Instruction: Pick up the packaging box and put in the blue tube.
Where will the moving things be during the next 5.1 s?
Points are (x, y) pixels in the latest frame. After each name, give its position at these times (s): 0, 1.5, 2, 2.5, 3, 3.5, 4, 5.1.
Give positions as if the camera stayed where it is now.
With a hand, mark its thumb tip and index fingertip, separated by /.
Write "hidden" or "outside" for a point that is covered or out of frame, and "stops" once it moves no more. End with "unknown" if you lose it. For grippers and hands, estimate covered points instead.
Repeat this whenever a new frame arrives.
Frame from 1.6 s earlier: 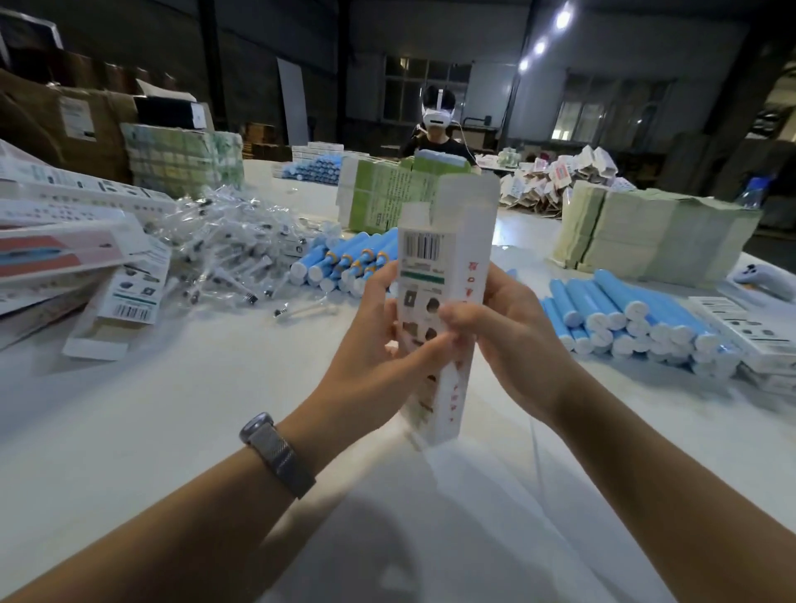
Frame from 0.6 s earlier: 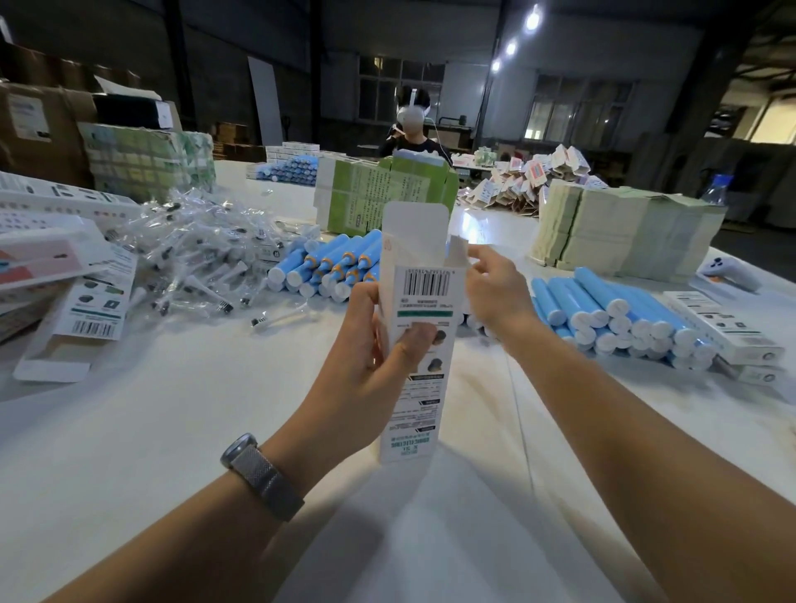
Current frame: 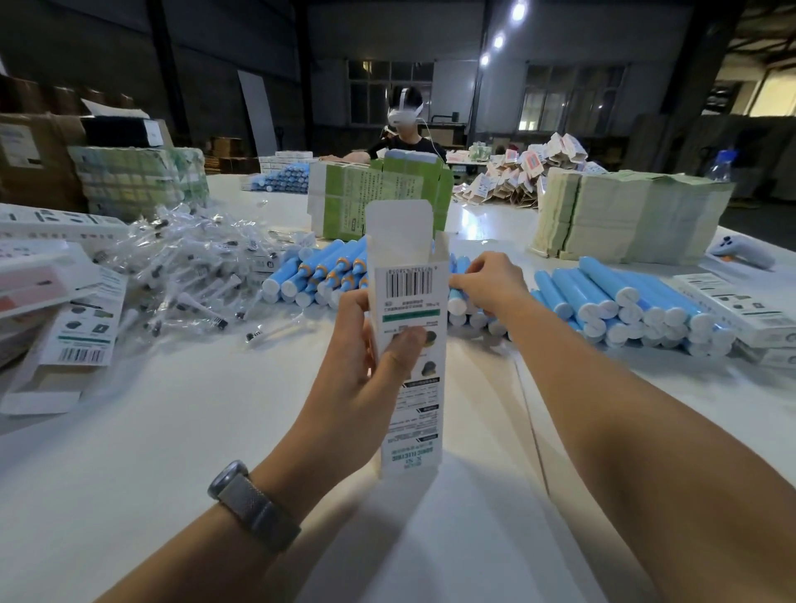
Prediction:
white toothbrush packaging box: (409, 354) (423, 361) (406, 353) (352, 344) (237, 309) (314, 333) (397, 379) (393, 384)
blue toothbrush handle tube: hidden (511, 127) (433, 227) hidden hidden hidden hidden hidden
brush head in clear wrapper: (274, 329) (274, 329) (274, 329) (274, 329) (319, 273) (381, 195) (435, 175) (373, 260)
left hand: (420, 330)/(406, 312) (434, 342)/(420, 319) (414, 325)/(407, 303) (357, 305)/(351, 293) (238, 269)/(199, 261) (317, 292)/(306, 284) (409, 344)/(396, 308) (404, 338)/(397, 309)
right hand: (450, 276)/(466, 276) (477, 149)/(563, 9) (408, 232)/(427, 219) (417, 202)/(408, 206) (291, 333)/(277, 334) (390, 208)/(393, 159) (437, 190)/(442, 95) (380, 233)/(375, 209)

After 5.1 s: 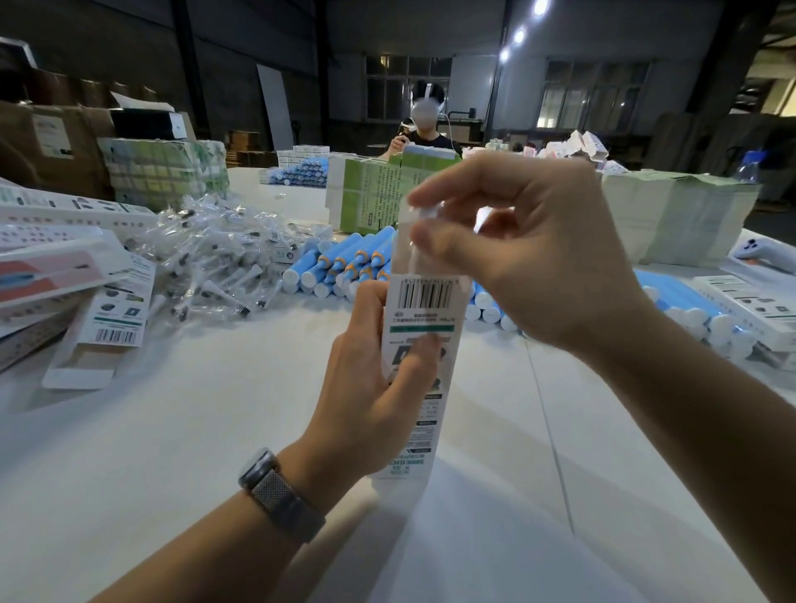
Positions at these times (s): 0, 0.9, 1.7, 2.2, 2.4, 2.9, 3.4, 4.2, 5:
white toothbrush packaging box: (415, 370) (399, 353) (400, 358) (413, 363) (419, 361) (415, 359) (421, 358) (413, 362) (424, 359)
left hand: (429, 326)/(421, 299) (405, 308)/(365, 204) (364, 276)/(381, 261) (373, 286)/(388, 267) (377, 285)/(392, 269) (384, 282)/(376, 244) (414, 293)/(401, 210) (403, 282)/(422, 249) (416, 291)/(396, 204)
right hand: (410, 224)/(407, 201) (410, 259)/(423, 221) (401, 286)/(407, 281) (415, 281)/(412, 285) (410, 281)/(431, 236) (418, 276)/(419, 262) (418, 272)/(425, 266) (413, 276)/(433, 279) (422, 243)/(427, 257)

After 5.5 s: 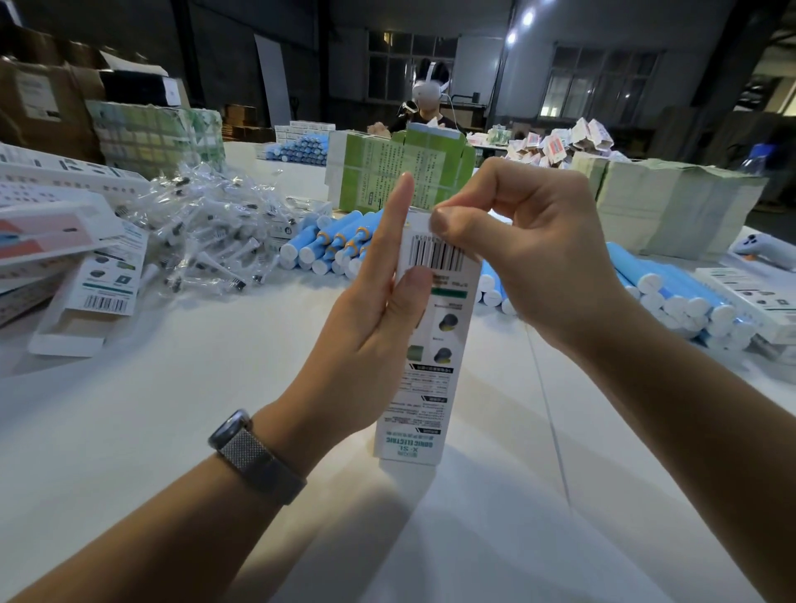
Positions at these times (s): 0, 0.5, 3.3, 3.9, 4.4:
white toothbrush packaging box: (429, 338) (418, 342) outside hidden hidden
white and pink toothbrush packaging box: (31, 234) (31, 234) hidden outside (77, 202)
left hand: (427, 261)/(414, 158) (416, 260)/(421, 227) unknown
right hand: (431, 212)/(447, 230) (422, 238)/(423, 210) unknown

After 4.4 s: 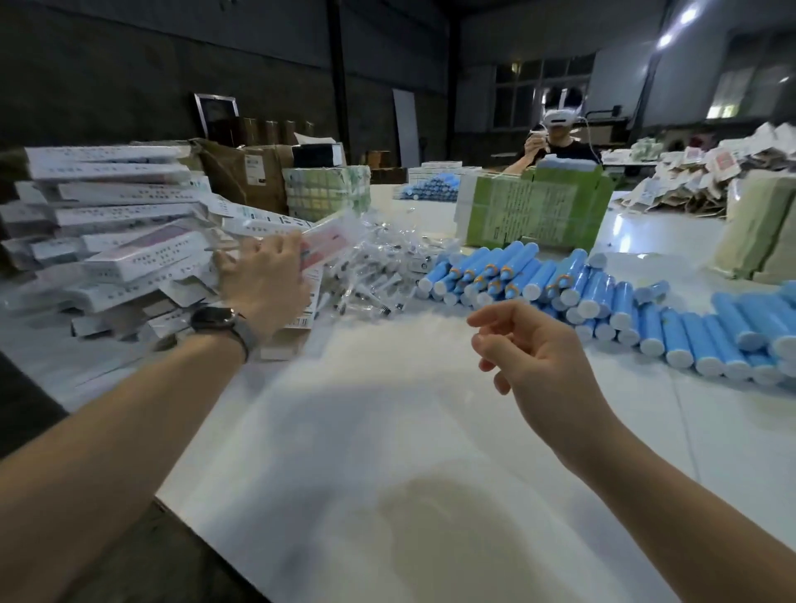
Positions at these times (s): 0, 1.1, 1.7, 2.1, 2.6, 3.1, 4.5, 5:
white and pink toothbrush packaging box: (296, 252) (517, 330) (551, 345) (582, 378) (578, 371) (575, 366) (387, 309) (390, 310)
blue toothbrush handle tube: hidden hidden (715, 218) (762, 152) (690, 168) (590, 251) hidden hidden
left hand: (305, 272)/(298, 240) (526, 316)/(522, 291) (552, 316)/(566, 281) (612, 404)/(584, 318) (635, 388)/(569, 317) (593, 355)/(567, 327) (403, 281)/(369, 255) (417, 284)/(384, 267)
right hand: (473, 337)/(467, 329) (584, 292)/(594, 294) (638, 252)/(651, 222) (709, 155)/(692, 146) (591, 227)/(740, 57) (570, 254)/(575, 249) (392, 305)/(388, 307) (400, 292)/(400, 289)

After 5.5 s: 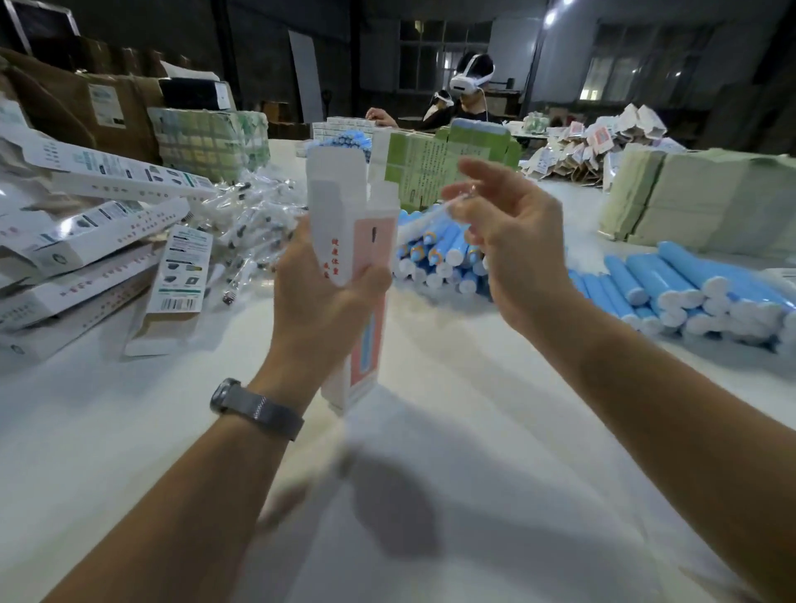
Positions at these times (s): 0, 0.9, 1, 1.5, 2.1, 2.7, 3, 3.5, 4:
white and pink toothbrush packaging box: (356, 298) (442, 332) (445, 336) (437, 328) (441, 323) (441, 330) (460, 331) (445, 333) (453, 330)
brush head in clear wrapper: (435, 216) (494, 202) (495, 212) hidden hidden hidden hidden hidden hidden
left hand: (381, 263)/(358, 228) (466, 305)/(449, 245) (471, 302)/(450, 245) (463, 289)/(427, 254) (448, 270)/(413, 195) (422, 259)/(440, 216) (436, 265)/(453, 243) (424, 256)/(446, 231) (432, 262)/(447, 226)
right hand: (458, 208)/(457, 165) (502, 184)/(502, 139) (501, 182)/(497, 150) (465, 227)/(443, 219) (453, 246)/(455, 194) (460, 244)/(457, 226) (461, 237)/(452, 237) (459, 240)/(479, 238) (462, 240)/(479, 161)

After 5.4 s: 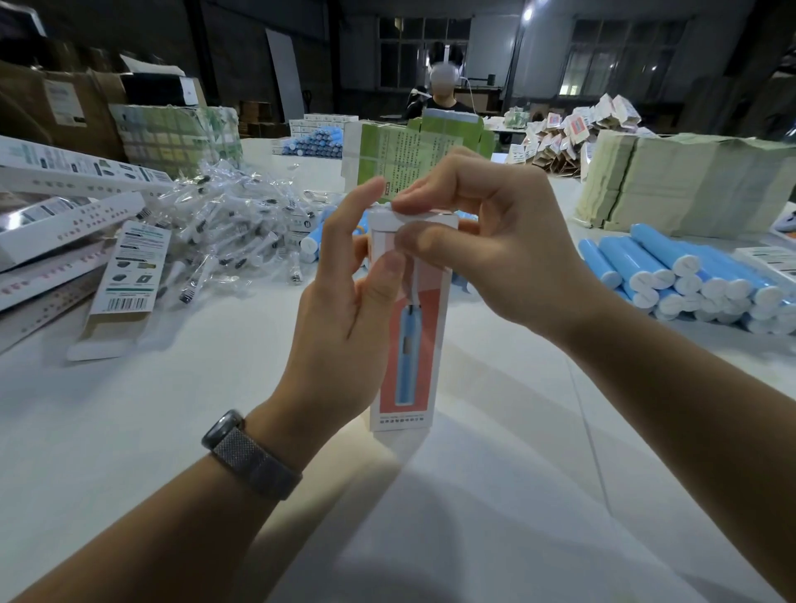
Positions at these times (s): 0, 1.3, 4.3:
white and pink toothbrush packaging box: (408, 320) (405, 318) outside
left hand: (386, 247)/(379, 180) (381, 246)/(389, 215) unknown
right hand: (399, 230)/(397, 215) (410, 215)/(396, 175) unknown

